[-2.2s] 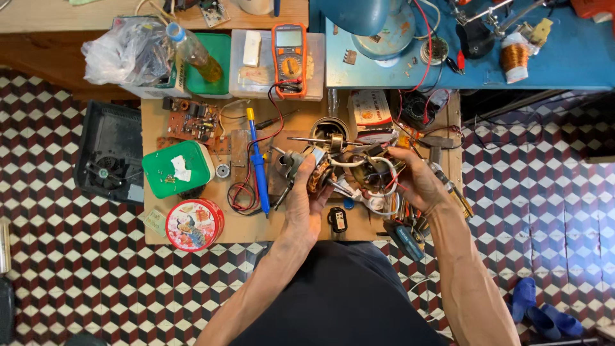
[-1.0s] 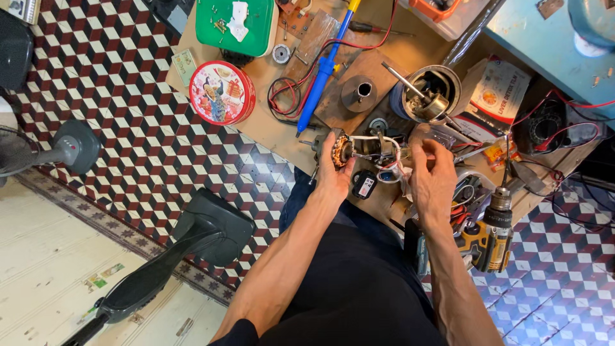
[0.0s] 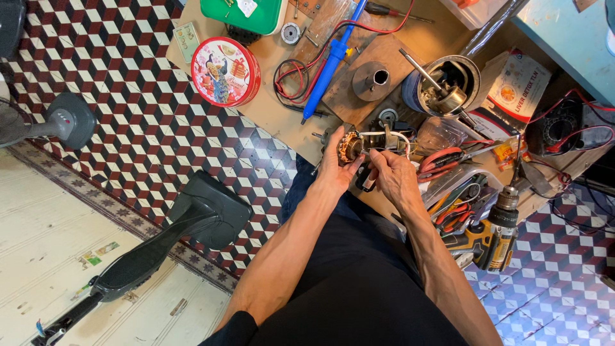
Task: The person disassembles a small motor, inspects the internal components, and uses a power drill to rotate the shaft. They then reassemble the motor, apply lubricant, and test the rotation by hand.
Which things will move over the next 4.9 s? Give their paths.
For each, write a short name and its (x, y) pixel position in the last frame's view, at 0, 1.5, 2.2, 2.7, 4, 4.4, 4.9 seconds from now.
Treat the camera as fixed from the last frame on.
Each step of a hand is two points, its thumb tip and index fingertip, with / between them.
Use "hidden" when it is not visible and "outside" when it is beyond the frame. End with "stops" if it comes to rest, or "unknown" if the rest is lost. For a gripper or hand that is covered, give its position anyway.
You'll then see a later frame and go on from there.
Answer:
brass-colored rotor with steel shaft: (355, 147) (356, 154) (381, 167) (422, 187) (458, 191) (453, 196) (456, 200)
left hand: (339, 128)/(350, 137) (342, 132)/(348, 138) (339, 133)/(348, 140) (337, 139)/(340, 142) (431, 196)/(442, 175) (427, 191)/(434, 178) (429, 194)/(439, 182)
right hand: (374, 151)/(370, 168) (351, 168)/(371, 157) (374, 181)/(391, 162) (416, 199)/(431, 185) (444, 211)/(475, 177) (442, 220)/(471, 187) (443, 223)/(469, 188)

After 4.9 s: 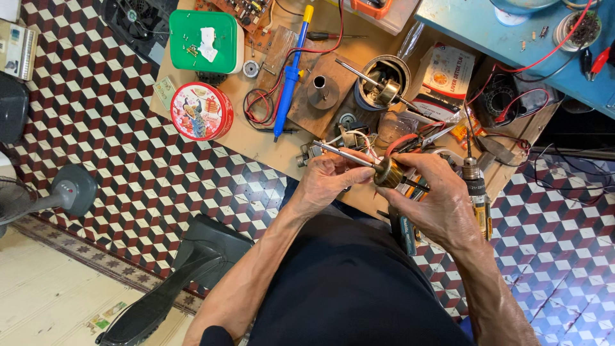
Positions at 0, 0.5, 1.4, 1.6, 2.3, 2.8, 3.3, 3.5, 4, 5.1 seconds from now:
brass-colored rotor with steel shaft: (388, 172) (398, 177) (407, 184) (409, 185) (412, 191) (407, 187) (400, 184) (394, 186) (420, 186) (367, 196)
left hand: (366, 173)/(373, 161) (346, 158)/(352, 144) (357, 170)/(360, 159) (359, 169)/(360, 159) (357, 137)/(363, 130) (339, 140)/(347, 137) (331, 136)/(338, 140) (330, 152)/(334, 151) (225, 139)/(231, 142) (296, 181)/(299, 179)
right hand: (383, 194)/(395, 159) (391, 197)/(405, 164) (400, 208)/(414, 171) (402, 207)/(418, 172) (414, 203)/(417, 183) (401, 203)/(415, 176) (395, 198)/(407, 178) (388, 204)/(403, 175) (416, 197)/(423, 178) (361, 203)/(375, 192)

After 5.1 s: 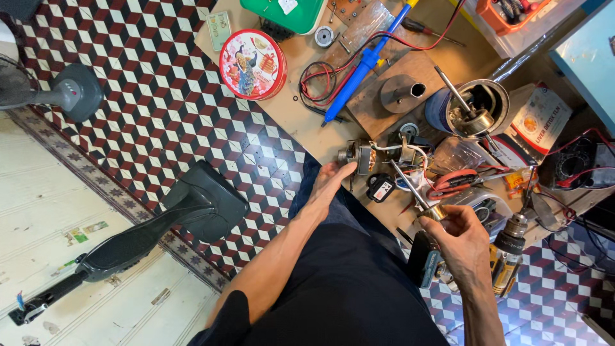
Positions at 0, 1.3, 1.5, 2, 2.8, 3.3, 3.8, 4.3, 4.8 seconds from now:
brass-colored rotor with steel shaft: (431, 213) (509, 219) (517, 224) (487, 268) (517, 319) (486, 220) (464, 200) (461, 201) (471, 204)
white wiping tissue: (415, 180) (415, 180) (415, 180) (415, 180) (496, 216) (466, 186) (460, 178) (452, 181) (455, 185)
left hand: (351, 168)/(350, 165) (369, 39)/(369, 29) (395, 105)/(385, 106) (412, 215)/(410, 211) (486, 226)/(486, 219) (470, 174)/(467, 180) (451, 170)/(456, 177) (456, 177)/(459, 178) (462, 179)/(461, 181)
right hand: (424, 220)/(439, 212) (518, 224)/(509, 212) (527, 230)/(518, 218) (497, 275)/(489, 267) (525, 325)/(519, 308) (484, 223)/(495, 217) (481, 204)/(459, 197) (485, 204)/(458, 196) (464, 207)/(486, 204)

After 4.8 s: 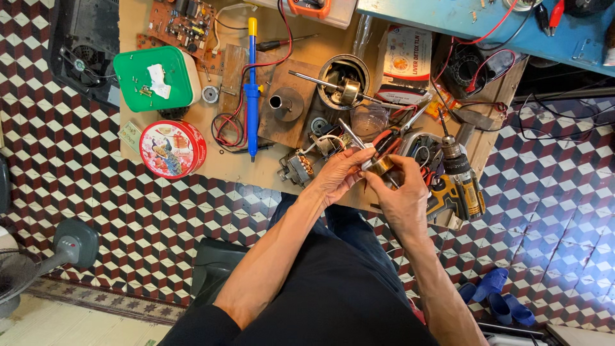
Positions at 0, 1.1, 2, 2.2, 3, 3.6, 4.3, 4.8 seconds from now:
brass-colored rotor with steel shaft: (378, 167) (413, 192) (274, 115) (288, 96) (295, 58) (293, 83) (338, 101) (343, 116)
white wiping tissue: (368, 156) (388, 159) stops
clear oil bottle with green cap: hidden hidden hidden hidden hidden outside outside (412, 165)
left hand: (365, 150)/(369, 151) (345, 179)/(354, 169) (271, 116)/(273, 113) (290, 90)/(287, 94) (301, 46)/(289, 48) (300, 63)/(289, 67) (353, 96)/(337, 91) (359, 126)/(339, 109)
right hand: (373, 174)/(389, 160) (410, 196)/(421, 184) (440, 117)/(463, 99) (517, 57)/(531, 43) outside unknown

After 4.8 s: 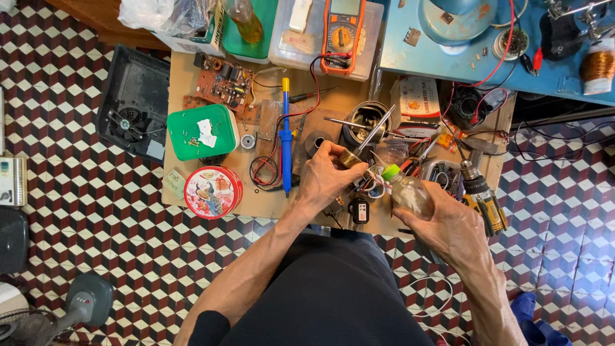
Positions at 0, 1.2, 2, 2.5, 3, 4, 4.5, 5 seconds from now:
motor stator with copper windings and housing: (332, 206) (332, 206) (332, 206) (332, 206) (332, 206) (332, 206) (320, 215) (318, 212)
brass-colored rotor with steel shaft: (349, 160) (347, 167) (349, 156) (340, 149) (361, 153) (439, 206) (416, 233) (410, 241)
clear oil bottle with green cap: (410, 194) (403, 194) (572, 119) outside hidden hidden hidden hidden
left hand: (364, 167)/(344, 155) (363, 176)/(343, 161) (342, 153)/(354, 157) (342, 153)/(346, 146) (364, 157)/(364, 153) (347, 232)/(342, 231) (318, 218)/(317, 218) (321, 214)/(307, 217)
right hand: (396, 215)/(416, 189) (394, 213)/(409, 183) (542, 121)/(557, 120) outside (567, 118)/(590, 102) (440, 215)/(444, 195) (415, 245)/(417, 225) (411, 254)/(414, 234)

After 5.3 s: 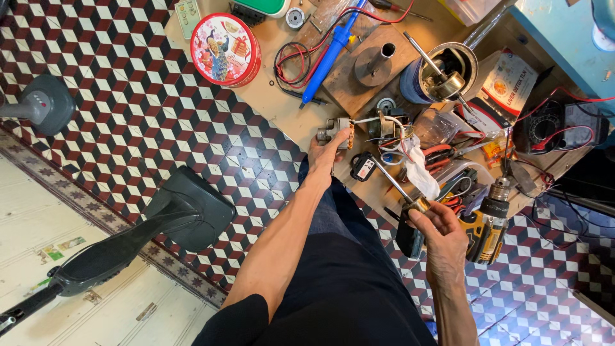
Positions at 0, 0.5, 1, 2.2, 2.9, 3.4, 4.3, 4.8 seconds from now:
motor stator with copper windings and housing: (341, 134) (345, 141) (350, 147) (351, 145) (352, 143) (350, 145) (351, 146) (361, 146)
brass-colored rotor with steel shaft: (418, 208) (416, 182) (403, 161) (379, 149) (370, 146) stops
left hand: (347, 132)/(334, 133) (342, 129)/(343, 141) (342, 127)/(350, 150) (346, 127)/(352, 145) (347, 132)/(350, 146) (347, 135)/(349, 145) (348, 139)/(349, 143) (354, 137)/(352, 139)
right hand: (416, 215)/(426, 201) (411, 189)/(422, 180) (393, 158)/(407, 155) (373, 157)/(389, 139) (367, 156)/(380, 142) (358, 156)/(372, 139) (380, 147)/(369, 168) (493, 168)/(455, 180)

